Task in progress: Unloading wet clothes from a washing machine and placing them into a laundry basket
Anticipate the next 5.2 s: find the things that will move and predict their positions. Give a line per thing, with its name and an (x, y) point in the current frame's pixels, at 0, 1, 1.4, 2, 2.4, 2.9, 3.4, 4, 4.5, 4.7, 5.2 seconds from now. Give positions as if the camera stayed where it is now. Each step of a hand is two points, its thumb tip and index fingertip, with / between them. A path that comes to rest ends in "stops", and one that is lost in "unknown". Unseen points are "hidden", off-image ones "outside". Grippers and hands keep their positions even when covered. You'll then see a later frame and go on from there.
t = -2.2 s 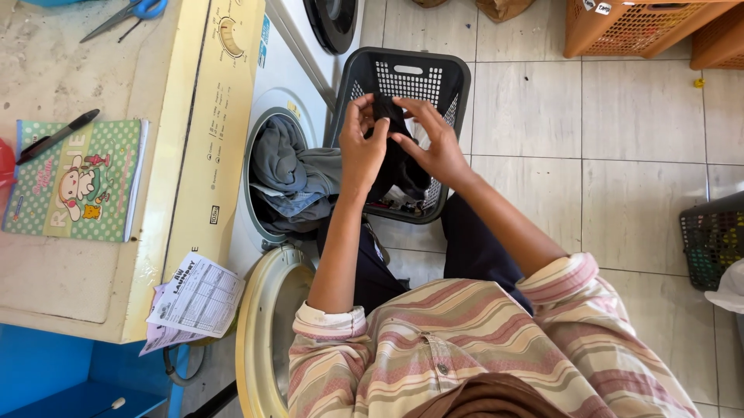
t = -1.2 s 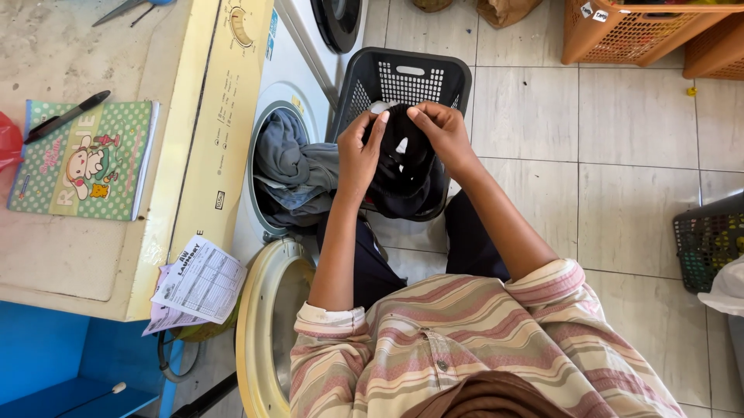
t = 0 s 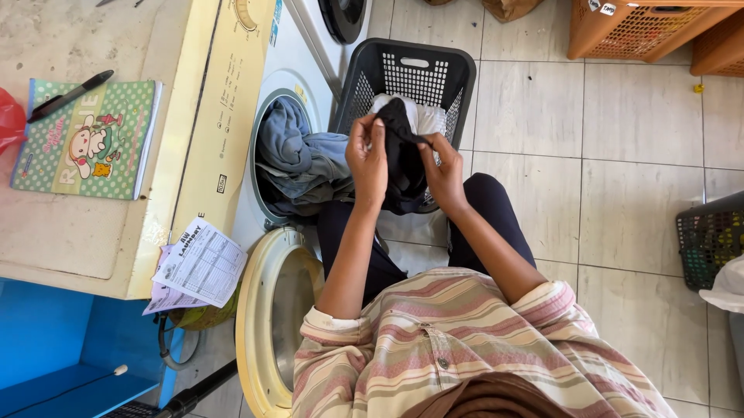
black garment with striped trim: (402, 157) (402, 154) (399, 141) (416, 156) (416, 151) (408, 151) (414, 158) (416, 144) (406, 149) (392, 143) (413, 146)
left hand: (380, 122)/(383, 117) (373, 121)/(386, 118) (364, 112)/(371, 107) (389, 148)/(403, 150) (391, 121)/(403, 121) (376, 114)/(384, 116) (401, 134)/(403, 114) (377, 102)/(383, 90) (335, 99)/(335, 86) (313, 98)/(309, 85) (394, 111)/(381, 88)
right hand: (419, 142)/(414, 148) (432, 112)/(431, 98) (420, 138)/(415, 150) (417, 96)/(427, 128) (444, 101)/(450, 84) (440, 130)/(430, 135) (412, 104)/(406, 111) (442, 118)/(447, 89) (448, 143)/(448, 127) (463, 148)/(463, 135) (434, 125)/(432, 109)

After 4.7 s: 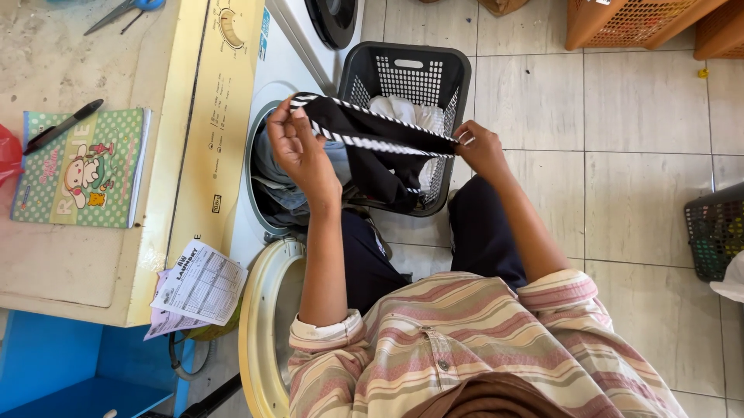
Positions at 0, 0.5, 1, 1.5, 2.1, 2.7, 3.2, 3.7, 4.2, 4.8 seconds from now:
black garment with striped trim: (381, 151) (400, 154) (414, 151) (389, 151) (415, 166) (393, 146) (402, 145) (399, 140) (372, 147) (373, 151)
left hand: (296, 114)/(291, 102) (378, 121)/(364, 99) (391, 126)/(397, 95) (344, 122)/(351, 87) (399, 136)/(397, 128) (365, 115)/(374, 123) (417, 148)/(401, 138) (388, 129)/(381, 117) (316, 129)/(309, 118) (366, 129)/(358, 122)
right hand: (454, 150)/(453, 137) (421, 131)/(418, 115) (439, 143)/(438, 128) (414, 143)/(412, 146) (385, 126)/(391, 108) (421, 136)/(417, 129) (407, 90)/(398, 83) (418, 157)/(433, 142) (440, 123)/(439, 109) (375, 158)/(386, 123)

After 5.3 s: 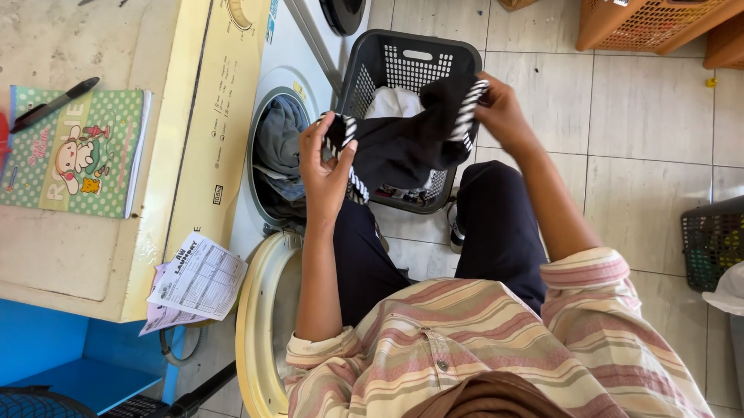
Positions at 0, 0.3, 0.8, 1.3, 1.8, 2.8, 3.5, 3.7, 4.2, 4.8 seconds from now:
black garment with striped trim: (401, 142) (407, 139) (464, 144) (411, 87) (387, 103) stops
light blue jeans: (280, 149) (280, 149) (280, 149) (280, 149) (280, 149) (289, 87) (289, 87) (292, 89) (342, 62) (361, 42)
left hand: (355, 144)/(334, 114) (323, 153)/(302, 123) (395, 190)/(385, 168) (425, 170)/(398, 145) (409, 166)/(381, 152) (316, 143)/(297, 161) (346, 136)/(311, 123) (339, 124)/(290, 133) (382, 108)/(358, 116) (401, 113)/(386, 99)
right hand: (458, 107)/(459, 92) (536, 76)/(535, 62) (554, 58)/(541, 46) (478, 16)/(469, 20) (434, 106)/(427, 103) (358, 147)/(350, 124) (361, 166)/(363, 143) (363, 165)/(358, 144) (404, 142)/(403, 120) (425, 160)/(430, 113)

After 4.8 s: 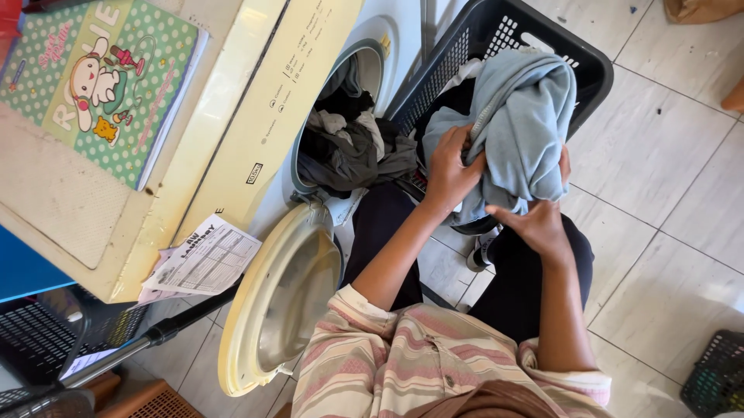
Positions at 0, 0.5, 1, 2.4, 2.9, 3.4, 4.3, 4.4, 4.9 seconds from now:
light blue jeans: (511, 130) (538, 136) (528, 156) (591, 109) (548, 153) (508, 155) (510, 199) (520, 182) (560, 161)
left hand: (490, 154)/(482, 130) (507, 156)/(501, 138) (509, 161)/(512, 150) (553, 118)/(549, 86) (499, 119)/(493, 97) (455, 110)/(447, 87) (446, 165)/(431, 129) (444, 170)/(438, 161) (454, 210)/(458, 205)
right hand: (486, 217)/(521, 168) (499, 238)/(546, 183) (525, 202)/(560, 184) (606, 102)/(634, 87) (624, 122)/(607, 122) (616, 142)/(590, 139) (586, 164)/(612, 120) (598, 161)/(632, 115) (719, 157)/outside

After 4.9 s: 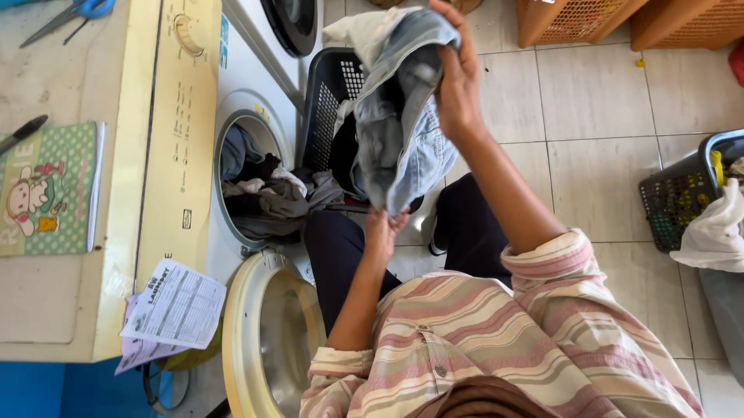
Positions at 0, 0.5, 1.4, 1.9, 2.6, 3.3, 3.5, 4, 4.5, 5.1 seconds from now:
light blue jeans: (401, 110) (357, 133) (366, 162) (355, 185) (375, 164) (380, 158) (374, 167) (368, 171) (375, 157) (382, 170)
left hand: (386, 206)/(389, 201) (265, 144)/(263, 130) (307, 143)/(326, 153) (289, 126)/(282, 118) (360, 139)/(316, 126) (353, 143)/(357, 140) (345, 136)/(353, 123) (327, 117)/(334, 137) (386, 162)/(362, 149) (339, 135)/(354, 143)
right hand: (439, 35)/(430, 9) (478, 93)/(471, 84) (372, 160)/(377, 101) (357, 127)/(354, 121) (395, 98)/(398, 133) (394, 90)/(400, 48) (391, 121)/(420, 76) (389, 122)/(383, 130) (408, 78)/(388, 99) (410, 74)/(413, 57)

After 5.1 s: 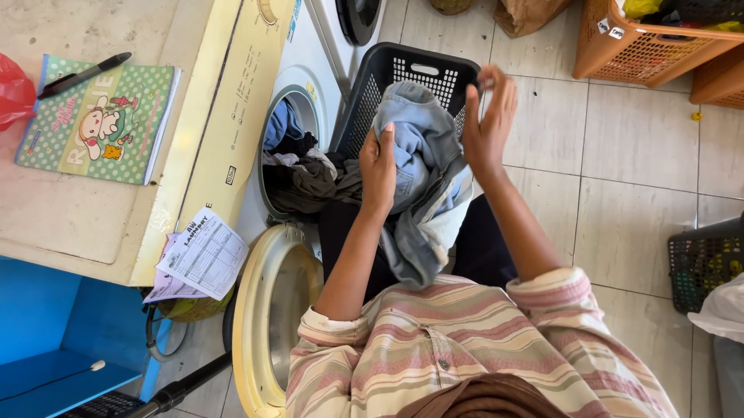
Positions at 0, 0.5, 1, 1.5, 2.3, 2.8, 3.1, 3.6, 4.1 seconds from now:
light blue jeans: (422, 172) (410, 167) (427, 164) (422, 151) (412, 177) (428, 154) (439, 155) (430, 161) (432, 171)
left hand: (389, 128)/(401, 140) (432, 147)/(403, 122) (383, 155)/(371, 125) (404, 146)/(409, 135) (391, 145)/(394, 126) (419, 152)/(413, 152) (402, 155)/(396, 149) (411, 144)/(398, 135) (405, 132)/(414, 148)
right hand: (471, 85)/(478, 70) (424, 128)/(425, 139) (477, 102)/(475, 120) (456, 113)/(457, 132) (416, 140)/(421, 142) (464, 91)/(466, 121) (507, 73)/(512, 108) (427, 115)/(439, 146) (469, 88)/(473, 115)

